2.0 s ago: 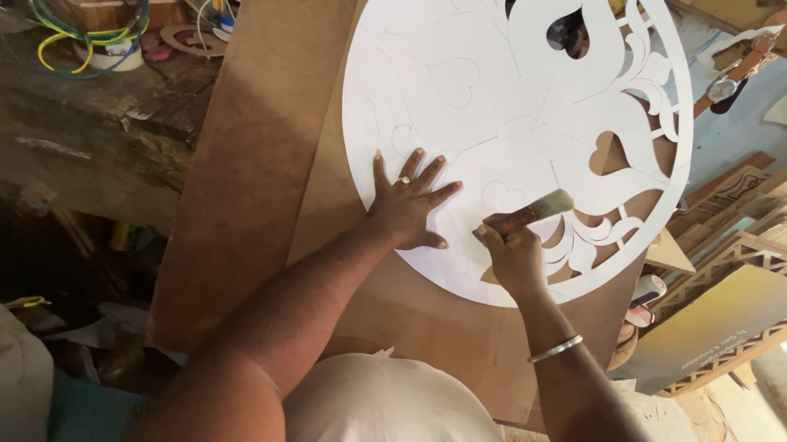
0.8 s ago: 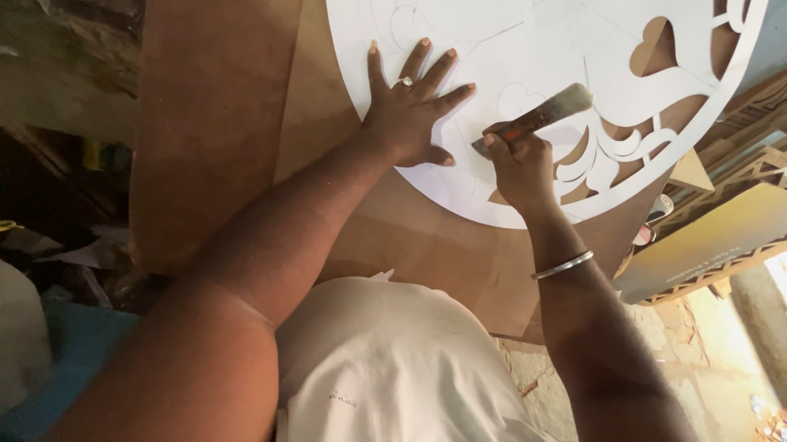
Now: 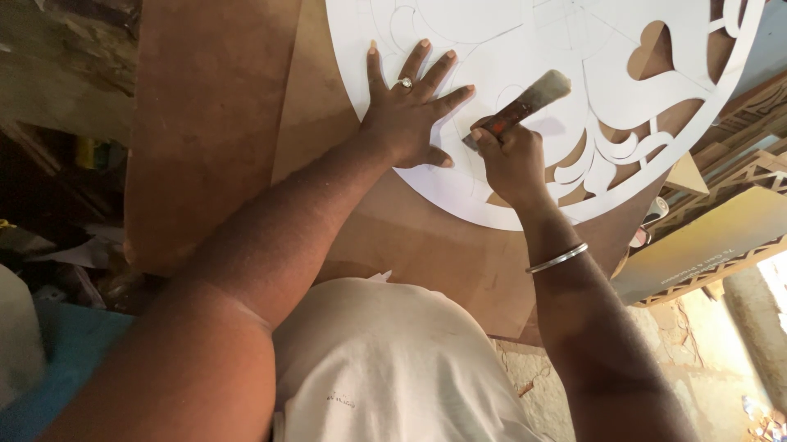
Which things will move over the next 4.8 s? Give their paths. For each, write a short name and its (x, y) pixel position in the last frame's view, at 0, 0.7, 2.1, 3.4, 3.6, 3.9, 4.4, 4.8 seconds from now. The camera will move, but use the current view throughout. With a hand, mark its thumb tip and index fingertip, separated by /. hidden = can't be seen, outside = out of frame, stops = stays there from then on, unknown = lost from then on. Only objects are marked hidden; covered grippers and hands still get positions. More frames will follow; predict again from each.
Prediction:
round white paper stencil: (547, 56) (545, 62) (549, 13) (606, 126) (606, 121) (580, 158) (566, 182) (551, 167)
flat metal cutting knife: (519, 109) (519, 120) (525, 174) (514, 213) (513, 214) (520, 228) (539, 166) (534, 130)
left hand: (446, 169)/(470, 90) (446, 170)/(468, 92) (439, 181)/(463, 93) (432, 163)/(443, 121) (428, 183)/(439, 140) (433, 186)/(446, 146) (439, 181)/(443, 129) (439, 194)/(445, 130)
right hand: (478, 130)/(478, 129) (483, 152)/(487, 158) (486, 187)/(485, 185) (483, 194)/(484, 181) (481, 193)/(481, 181) (484, 207)/(485, 196) (491, 153)/(489, 145) (482, 125)/(475, 130)

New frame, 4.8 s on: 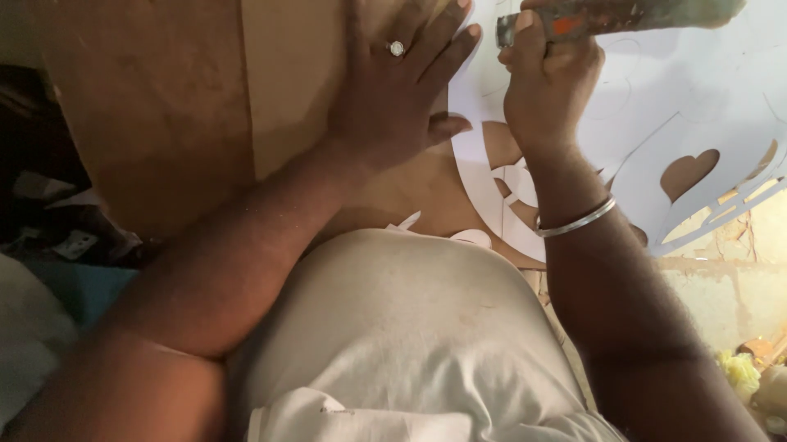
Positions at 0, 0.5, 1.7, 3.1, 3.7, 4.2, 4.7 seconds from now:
round white paper stencil: (639, 80) (634, 69) (642, 63) (636, 54) (634, 52) (638, 52) (642, 54)
flat metal cutting knife: (617, 16) (613, 5) outside outside (589, 3) (584, 15) (574, 31)
left hand: (462, 128)/(472, 30) (462, 128)/(471, 26) (462, 123)/(471, 22) (459, 125)/(464, 22) (455, 125)/(458, 19) stops
right hand: (530, 16)/(518, 24) (525, 11)/(514, 14) outside/(517, 6) (512, 16)/(501, 25) (501, 31)/(493, 39) (499, 47)/(488, 57) (495, 65)/(485, 70)

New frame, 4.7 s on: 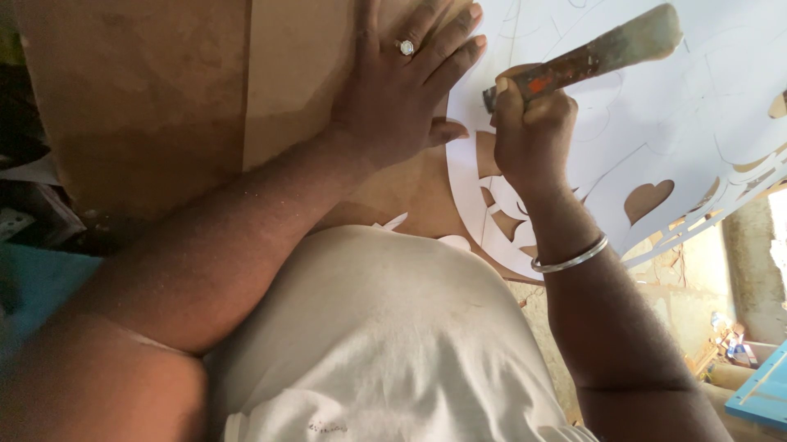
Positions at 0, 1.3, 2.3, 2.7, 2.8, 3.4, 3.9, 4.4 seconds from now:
round white paper stencil: (639, 91) (664, 93) (662, 91) (698, 61) (693, 72) (714, 59) (707, 65) (662, 105)
flat metal cutting knife: (582, 63) (602, 49) (569, 60) (514, 108) (525, 111) (569, 99) (575, 98) (534, 112)
left hand: (460, 136)/(476, 38) (458, 149)/(476, 61) (457, 146)/(471, 58) (443, 151)/(452, 65) (441, 149)/(448, 63) (468, 57)/outside (466, 56)/(456, 20) (455, 48)/(453, 33)
right hand: (507, 84)/(495, 89) (527, 53)/(515, 58) (503, 81)/(495, 87) (470, 122)/(469, 123) (477, 121)/(474, 119) (518, 83)/(514, 76) (525, 85)/(515, 78) (490, 96)/(487, 83)

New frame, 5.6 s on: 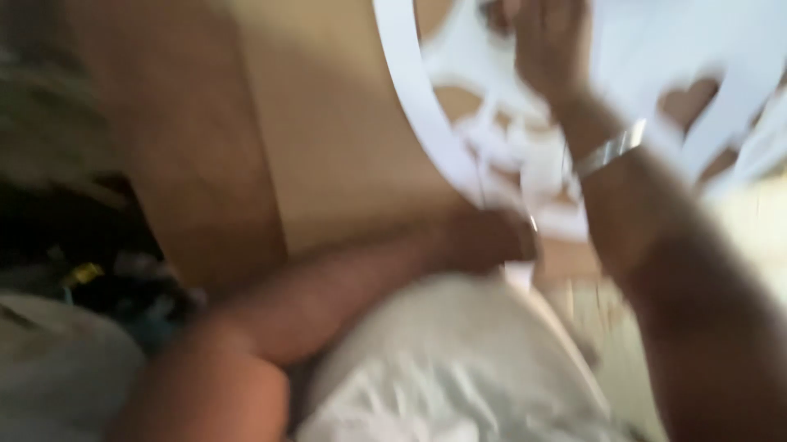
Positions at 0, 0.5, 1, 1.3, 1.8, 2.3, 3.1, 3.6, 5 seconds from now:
round white paper stencil: (615, 55) outside outside outside outside outside outside outside (633, 34)
flat metal cutting knife: (496, 15) outside outside outside outside outside outside outside (702, 76)
white paper cutout scrap: (518, 275) hidden hidden hidden hidden hidden (414, 240) (399, 232) (399, 232)
left hand: (525, 236)/(531, 228) (485, 268)/(505, 273) (442, 249)/(458, 248) (488, 252)/(501, 251) (419, 261)/(451, 259) (419, 265)/(446, 260) (409, 241)/(416, 236) (403, 197)/(415, 188) (475, 152)/(489, 82)
right hand: outside/(502, 9) (521, 7)/outside outside/(483, 1) outside outside outside outside (506, 13)/(500, 4) (635, 54)/(636, 45)

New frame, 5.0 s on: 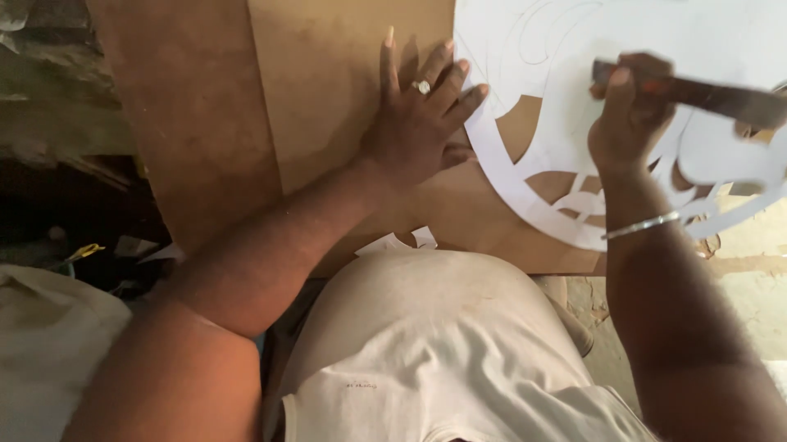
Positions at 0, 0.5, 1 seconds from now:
round white paper stencil: (621, 49) (573, 49) (582, 47)
left hand: (471, 159)/(485, 91) (464, 166)/(474, 129) (481, 121)/(489, 26)
right hand: (624, 70)/(625, 62) outside/(631, 10) outside/(608, 4)

